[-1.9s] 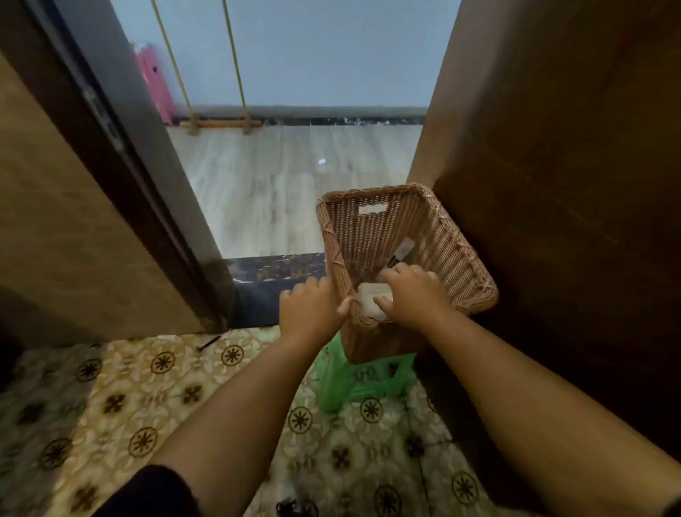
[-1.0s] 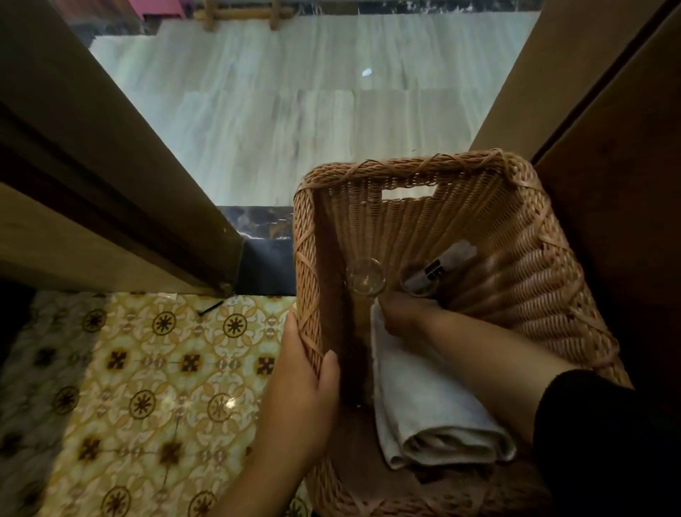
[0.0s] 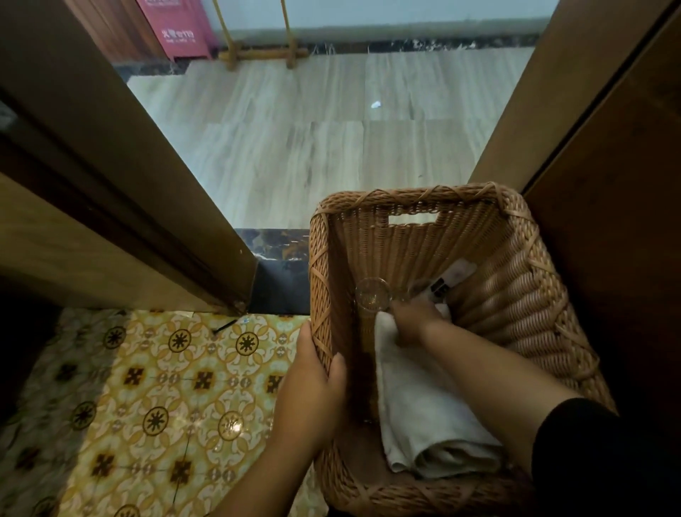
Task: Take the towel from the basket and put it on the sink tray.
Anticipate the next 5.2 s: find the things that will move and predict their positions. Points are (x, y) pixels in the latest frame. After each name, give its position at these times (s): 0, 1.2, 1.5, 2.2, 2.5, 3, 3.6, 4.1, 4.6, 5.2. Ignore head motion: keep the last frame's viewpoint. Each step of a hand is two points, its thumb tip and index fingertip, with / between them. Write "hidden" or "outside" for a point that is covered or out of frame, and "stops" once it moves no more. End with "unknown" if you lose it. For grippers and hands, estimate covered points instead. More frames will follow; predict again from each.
white folded towel: (424, 403) hidden hidden outside outside outside outside outside outside outside

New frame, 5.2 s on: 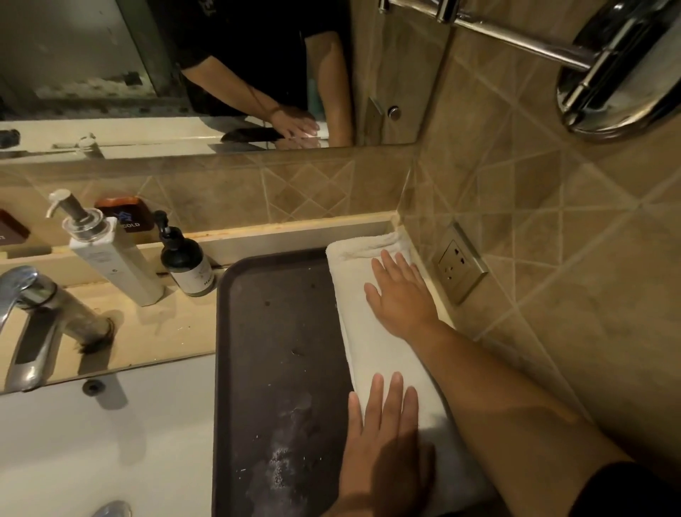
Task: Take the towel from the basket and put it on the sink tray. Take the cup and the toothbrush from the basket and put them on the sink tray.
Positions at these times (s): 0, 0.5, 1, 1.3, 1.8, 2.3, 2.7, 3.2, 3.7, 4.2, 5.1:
left hand: (425, 456)/(404, 399) (332, 374)/(311, 383) (275, 483)/(262, 403) outside unknown
right hand: (365, 285)/(374, 257) (367, 286)/(380, 278) (321, 500)/(363, 425) outside unknown

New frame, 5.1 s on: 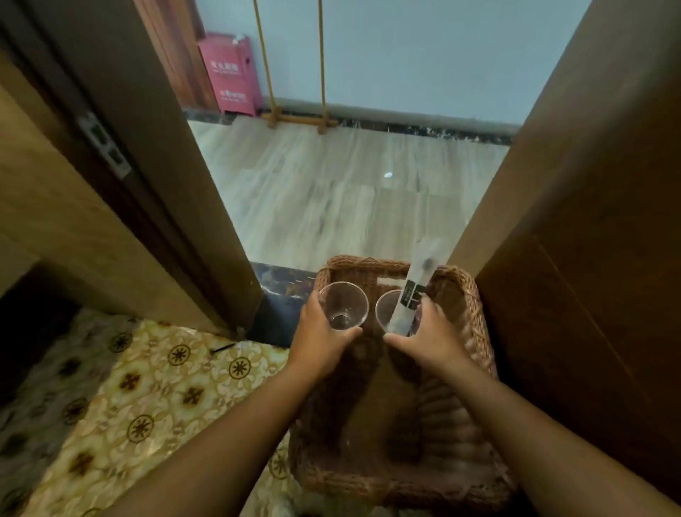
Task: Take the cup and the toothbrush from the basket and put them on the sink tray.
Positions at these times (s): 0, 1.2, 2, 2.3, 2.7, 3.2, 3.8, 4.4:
clear plastic cup: (343, 307) outside outside outside outside outside outside outside
clear plastic cup: (395, 312) outside outside outside outside outside stops
toothbrush in white wrapper: (415, 289) outside outside outside outside outside outside outside
left hand: (363, 326)/(321, 287) outside outside outside outside outside outside outside
right hand: (382, 335)/(410, 296) outside outside outside outside outside outside outside

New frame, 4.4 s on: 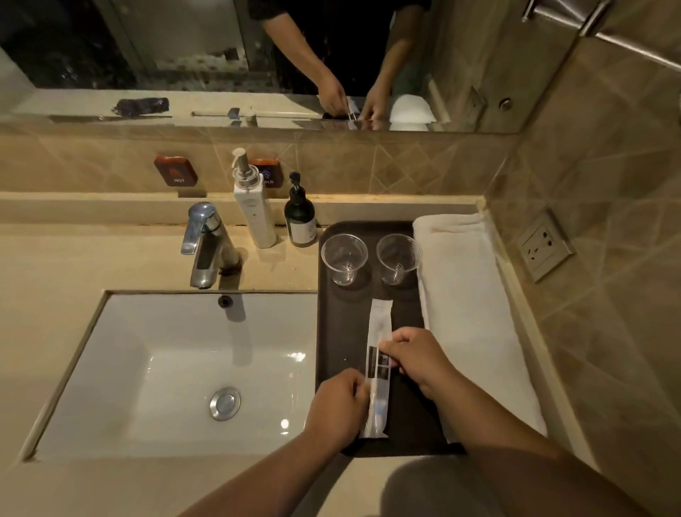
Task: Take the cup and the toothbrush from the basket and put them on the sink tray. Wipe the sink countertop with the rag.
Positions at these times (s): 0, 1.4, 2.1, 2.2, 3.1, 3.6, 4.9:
toothbrush in white wrapper: (378, 368) (377, 363) (376, 386) (376, 386) (376, 386) (376, 386) hidden
left hand: (365, 379)/(366, 392) (372, 377)/(369, 378) (331, 353)/(322, 345) (330, 354)/(321, 345) outside/(243, 459) outside/(77, 495) outside
right hand: (380, 343)/(382, 351) (384, 329)/(394, 325) (392, 353)/(399, 358) (394, 355)/(402, 353) (330, 514)/(353, 436) (219, 503)/(245, 423) outside

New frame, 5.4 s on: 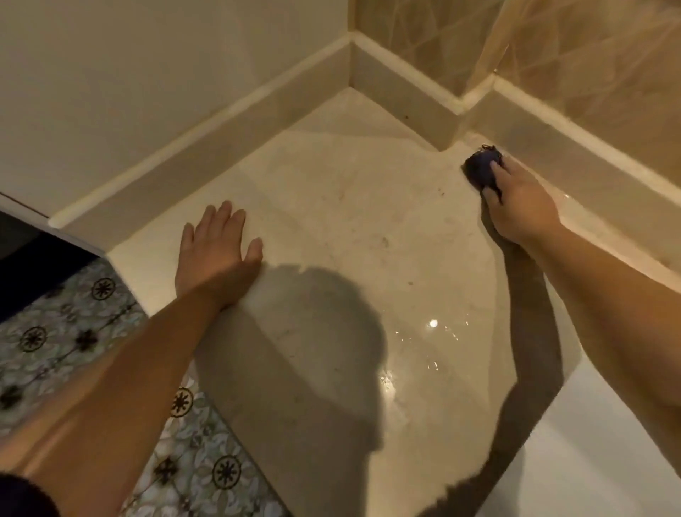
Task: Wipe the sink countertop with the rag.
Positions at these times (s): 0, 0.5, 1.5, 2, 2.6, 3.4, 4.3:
dark navy rag: (485, 173) (364, 346) (592, 285) (505, 269) outside (536, 212) outside
right hand: (489, 185)/(493, 165) (358, 388)/(352, 344) (623, 272)/(601, 255) (506, 299)/(510, 266) outside (538, 229)/(544, 206) outside

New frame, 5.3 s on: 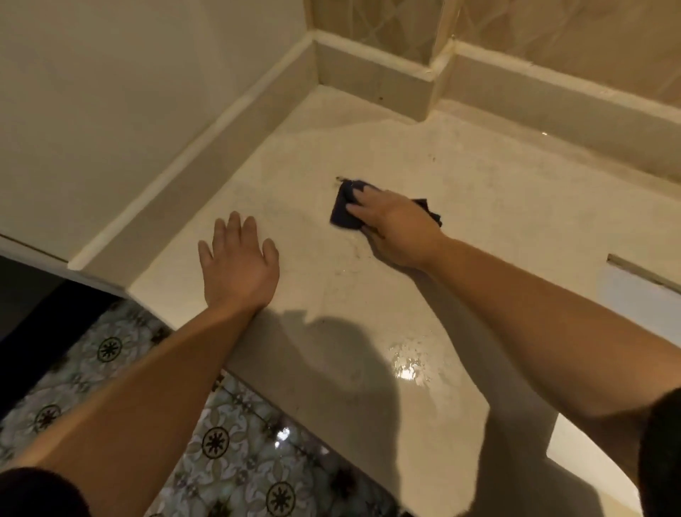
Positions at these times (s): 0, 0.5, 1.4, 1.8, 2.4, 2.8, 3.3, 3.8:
dark navy rag: (367, 208) (368, 473) outside outside (355, 426) (410, 477) (443, 317) (402, 356)
left hand: (264, 241)/(246, 219) (264, 240)/(246, 218) outside outside (232, 370)/(291, 339) (342, 434)/(359, 398) (340, 319)/(366, 311) (385, 370)/(399, 312)
right hand: (367, 228)/(355, 211) outside/(342, 502) unknown

